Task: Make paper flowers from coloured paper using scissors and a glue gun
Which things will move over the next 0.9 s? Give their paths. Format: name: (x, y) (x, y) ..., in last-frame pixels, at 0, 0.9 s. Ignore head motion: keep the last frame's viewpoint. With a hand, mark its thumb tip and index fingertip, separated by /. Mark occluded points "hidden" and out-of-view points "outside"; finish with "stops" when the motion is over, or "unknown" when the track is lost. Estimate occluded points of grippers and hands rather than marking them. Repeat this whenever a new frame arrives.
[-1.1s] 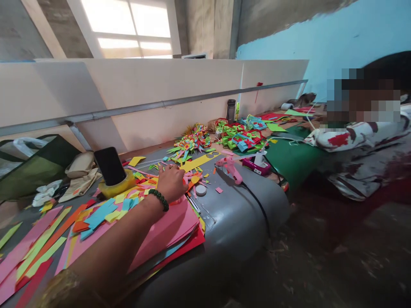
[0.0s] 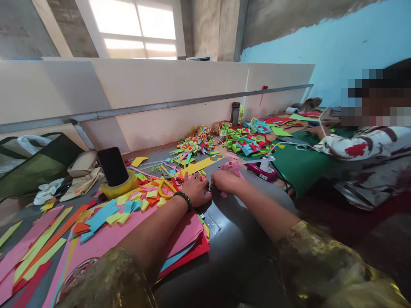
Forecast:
right hand: (213, 189)/(214, 184) (204, 179)/(204, 173)

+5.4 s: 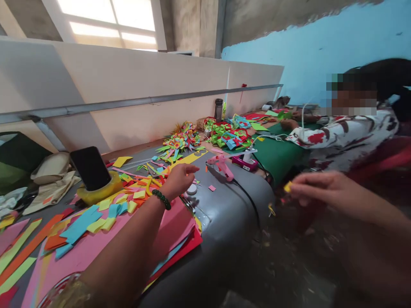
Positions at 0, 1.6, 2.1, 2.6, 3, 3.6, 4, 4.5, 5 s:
pink glue gun: (220, 166) (220, 166) (220, 166) (220, 166) (220, 166) (222, 162) (230, 154) (250, 155) (250, 153)
left hand: (196, 175)/(201, 171) outside/(274, 280) (223, 203)/(219, 197) (219, 203)/(216, 204) (165, 170)/(165, 172) (194, 181)/(193, 174) (202, 177)/(199, 171) (211, 167)/(210, 163) (209, 164)/(208, 162)

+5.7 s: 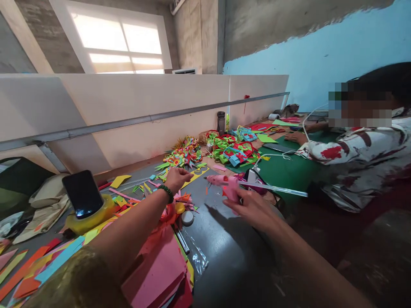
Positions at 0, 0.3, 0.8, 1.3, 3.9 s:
pink glue gun: (228, 184) (203, 190) (205, 193) stops
left hand: (195, 174)/(193, 172) (190, 182)/(189, 186) (238, 286)/(230, 242) (231, 272)/(231, 281) (231, 301)/outside
right hand: (226, 199)/(238, 207) (205, 203)/(213, 205) (218, 194)/(218, 191) (214, 196)/(213, 192) (213, 185)/(214, 182)

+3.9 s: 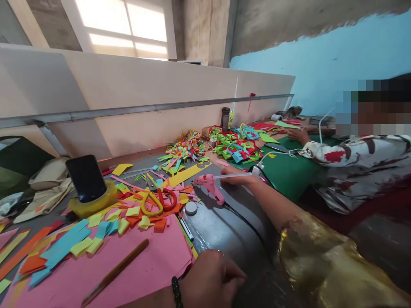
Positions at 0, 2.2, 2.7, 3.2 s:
pink glue gun: (210, 186) (210, 186) (230, 169) (257, 180)
small round white cap: (191, 208) (191, 208) (199, 200) (206, 192)
left hand: (234, 285)/(229, 298) outside/(247, 304) (185, 210)/(197, 208) (201, 197)/(203, 199)
right hand: (217, 179)/(217, 176) (261, 218)/(254, 210) (226, 181)/(231, 186) (251, 193)/(252, 198)

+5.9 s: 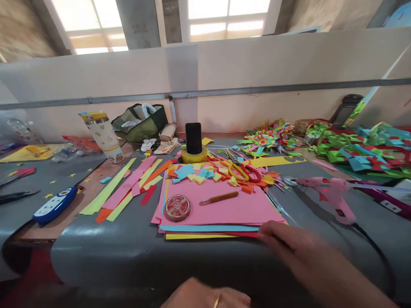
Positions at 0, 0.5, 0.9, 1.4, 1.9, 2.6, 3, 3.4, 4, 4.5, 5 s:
brown wooden pen: (220, 198) (220, 198) (215, 197) (202, 212) (194, 206) (183, 197) (184, 198) (185, 200) (187, 179) (172, 170) (164, 186)
left hand: (257, 304)/(265, 289) (159, 214)/(159, 206) (145, 210)/(149, 201) (193, 218)/(186, 203) (168, 252)/(169, 262) (157, 235)/(160, 231) (162, 237)/(161, 232) (163, 237)/(161, 233) (178, 239)/(180, 229) (192, 237)/(185, 220) (192, 236)/(185, 220)
right hand: (256, 241)/(255, 249) (256, 209)/(248, 203) (217, 193)/(213, 191) (209, 212)/(207, 216) unknown

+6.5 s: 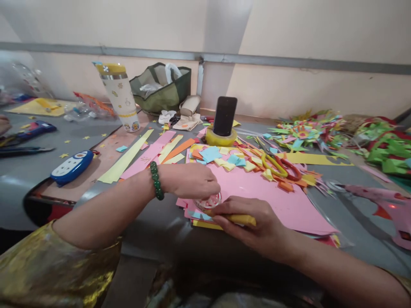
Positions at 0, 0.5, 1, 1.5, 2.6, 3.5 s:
round red patterned lid: (209, 201) (215, 199) (207, 198) hidden (209, 195) (236, 200)
brown wooden pen: (239, 220) (252, 189) (197, 180) (179, 190) (219, 185) (249, 186)
left hand: (213, 190)/(203, 199) (213, 198)/(203, 210) (240, 222)/(232, 199) unknown
right hand: (220, 217)/(212, 215) (235, 192)/(235, 197) (190, 185)/(201, 188) (180, 200)/(192, 198) (211, 211)/(204, 180) (238, 218)/(234, 187)

